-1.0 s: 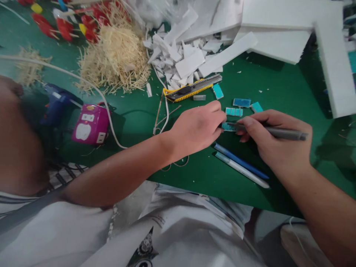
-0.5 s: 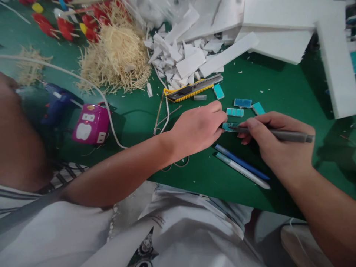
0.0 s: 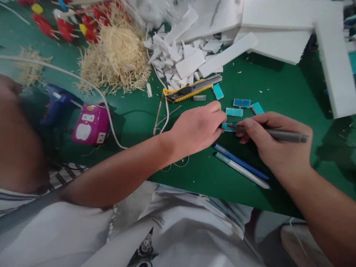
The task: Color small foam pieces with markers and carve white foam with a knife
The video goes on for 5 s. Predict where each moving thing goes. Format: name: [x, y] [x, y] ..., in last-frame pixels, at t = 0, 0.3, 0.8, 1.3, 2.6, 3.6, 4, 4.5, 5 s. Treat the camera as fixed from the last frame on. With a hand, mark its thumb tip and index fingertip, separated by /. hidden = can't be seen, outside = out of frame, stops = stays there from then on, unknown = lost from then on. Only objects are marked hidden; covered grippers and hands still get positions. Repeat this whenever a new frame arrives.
gray marker: [273, 133] [275, 135] [275, 133] [272, 132] [272, 134] [315, 132] [324, 123] [324, 126] [297, 127]
gray marker cap: [200, 98] [200, 98] [200, 98] [200, 98] [200, 98] [200, 98] [202, 103] [215, 109] [231, 120]
left hand: [217, 126]/[217, 125] [218, 127]/[217, 126] [219, 127]/[218, 125] [218, 127]/[219, 125] [217, 127]/[219, 125] [189, 95]/[192, 93] [197, 105]/[198, 105] [215, 112]/[214, 113] [233, 122]/[236, 122]
right hand: [239, 122]/[240, 128] [241, 121]/[241, 130] [240, 119]/[241, 127] [238, 120]/[240, 126] [239, 123]/[238, 127] [281, 110]/[273, 117] [305, 104]/[296, 113] [284, 104]/[282, 115] [271, 110]/[264, 120]

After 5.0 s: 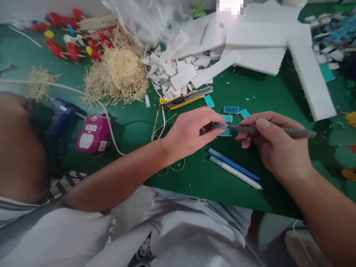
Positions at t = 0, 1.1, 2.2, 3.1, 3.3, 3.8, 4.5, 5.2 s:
gray marker: [273, 131] [254, 133] [226, 150] [225, 149] stops
gray marker cap: [220, 126] [226, 130] [206, 141] stops
long white foam strip: [310, 79] [310, 79] [310, 79] [312, 74] [312, 72] [254, 111] [247, 132] [250, 129]
small teal foam tile: [245, 114] [245, 114] [259, 104] stops
left hand: [221, 128]/[224, 128] [222, 130]/[217, 129] [208, 146]/[209, 145] [183, 102]/[185, 96] [191, 102]/[195, 96] [210, 120]/[213, 89] [186, 105]/[188, 97] [175, 101]/[184, 95]
right hand: [247, 118]/[245, 126] outside/[284, 117] [240, 123]/[233, 117] [289, 103]/[335, 79] [300, 103]/[340, 75] [273, 117]/[257, 101] [240, 136]/[234, 122] [228, 152]/[220, 144]

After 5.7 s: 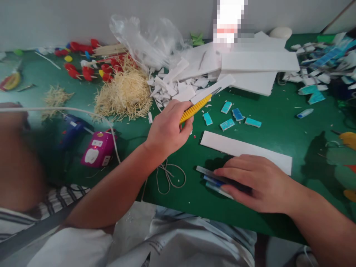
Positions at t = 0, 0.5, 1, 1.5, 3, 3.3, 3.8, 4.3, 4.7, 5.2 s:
blue marker: [224, 187] [232, 189] stops
white marker with teal cap: [226, 194] [234, 197] stops
yellow utility knife: [193, 110] [201, 107] [200, 111] [200, 108] [199, 108] [199, 107] [206, 102] [212, 106] [212, 107] [222, 99]
long white foam strip: [246, 151] [245, 151] [244, 150] [245, 149] [246, 146] [245, 144] [248, 142] [247, 141] [248, 143] [248, 147]
left hand: [187, 115]/[192, 108] [200, 116]/[201, 107] [199, 118]/[194, 101] [197, 118]/[193, 96] [194, 115]/[193, 103] [193, 116]/[193, 101] [195, 117]/[202, 101] [198, 122]/[209, 105] [202, 121]/[206, 109] [203, 121]/[217, 102]
right hand: [222, 180]/[214, 175] [239, 147]/[232, 142] [242, 144]/[235, 140] [241, 145]/[235, 141] [241, 145]/[232, 140] [237, 146]/[231, 139] [235, 144]/[229, 138] [235, 144]/[234, 131] [238, 145]/[233, 133] [234, 148]/[232, 134]

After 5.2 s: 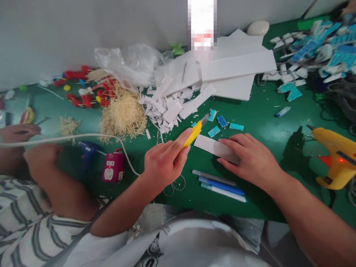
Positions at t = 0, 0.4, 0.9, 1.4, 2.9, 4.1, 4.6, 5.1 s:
yellow utility knife: [193, 134] [189, 168] [199, 169] [200, 165] [202, 168] [198, 179] [197, 184] [198, 175]
left hand: [185, 146]/[194, 130] [184, 175]/[189, 158] [194, 181]/[197, 162] [197, 179]/[199, 161] [199, 183]/[201, 164] [194, 194]/[197, 175] [193, 199]/[196, 178] [193, 186]/[196, 166]
right hand: [220, 155]/[218, 142] [218, 157]/[214, 149] [218, 154]/[211, 151] stops

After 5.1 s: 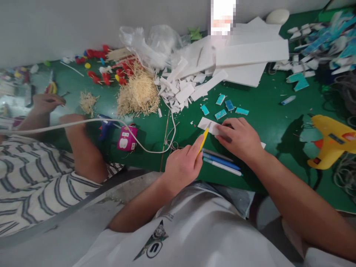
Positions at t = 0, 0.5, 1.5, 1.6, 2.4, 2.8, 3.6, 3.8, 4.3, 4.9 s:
yellow utility knife: [204, 140] [206, 138] [209, 135] [209, 136] [204, 144] [191, 149] [185, 132] [183, 128] stops
long white foam strip: [231, 135] [232, 135] [231, 135] [232, 135] [231, 135] [232, 135] [232, 132] [233, 130] [237, 132] [240, 128]
left hand: [198, 151]/[201, 138] [201, 149]/[203, 135] [204, 148]/[206, 134] [203, 148]/[206, 135] [196, 158]/[201, 145] [188, 159]/[191, 144] [213, 127]/[205, 124] [220, 122]/[210, 125] [224, 127]/[216, 129] [221, 122]/[209, 124]
right hand: [219, 133]/[214, 130] [218, 134]/[214, 129] [217, 132]/[213, 129] [217, 132]/[214, 129] [218, 132]/[213, 129] [220, 132]/[217, 126] [221, 136]/[218, 124] [222, 137]/[221, 122] [227, 139]/[225, 124] [228, 135]/[225, 122]

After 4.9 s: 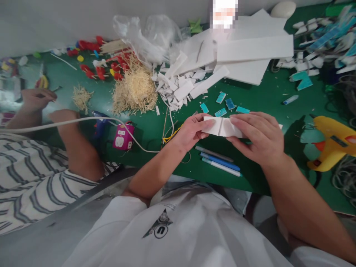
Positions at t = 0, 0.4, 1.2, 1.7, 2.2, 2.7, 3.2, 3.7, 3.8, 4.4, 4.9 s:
long white foam strip: [240, 128] [242, 129] [244, 144] [244, 146] [243, 145] [243, 145] [258, 141] [302, 117] [299, 111] [302, 79] [278, 87]
small white foam square: hidden hidden hidden hidden hidden hidden [196, 113] [211, 126] [211, 126] [221, 132] [219, 131]
left hand: [220, 122]/[209, 123] [219, 123]/[205, 125] [222, 127]/[216, 129] [236, 133]/[221, 136] [239, 130]/[222, 135] [242, 132]/[220, 138] [210, 107]/[202, 115] [215, 126]/[215, 126] [215, 126]/[216, 126] [210, 131]/[221, 128] [213, 135]/[216, 126]
right hand: [227, 136]/[225, 122] [228, 136]/[223, 125] [230, 132]/[226, 141] [222, 137]/[234, 146] [223, 136]/[231, 145] [222, 138]/[235, 147] [235, 125]/[243, 136] [320, 85]/[311, 94] [322, 89]/[320, 90] [299, 108]/outside [225, 131]/[225, 126]

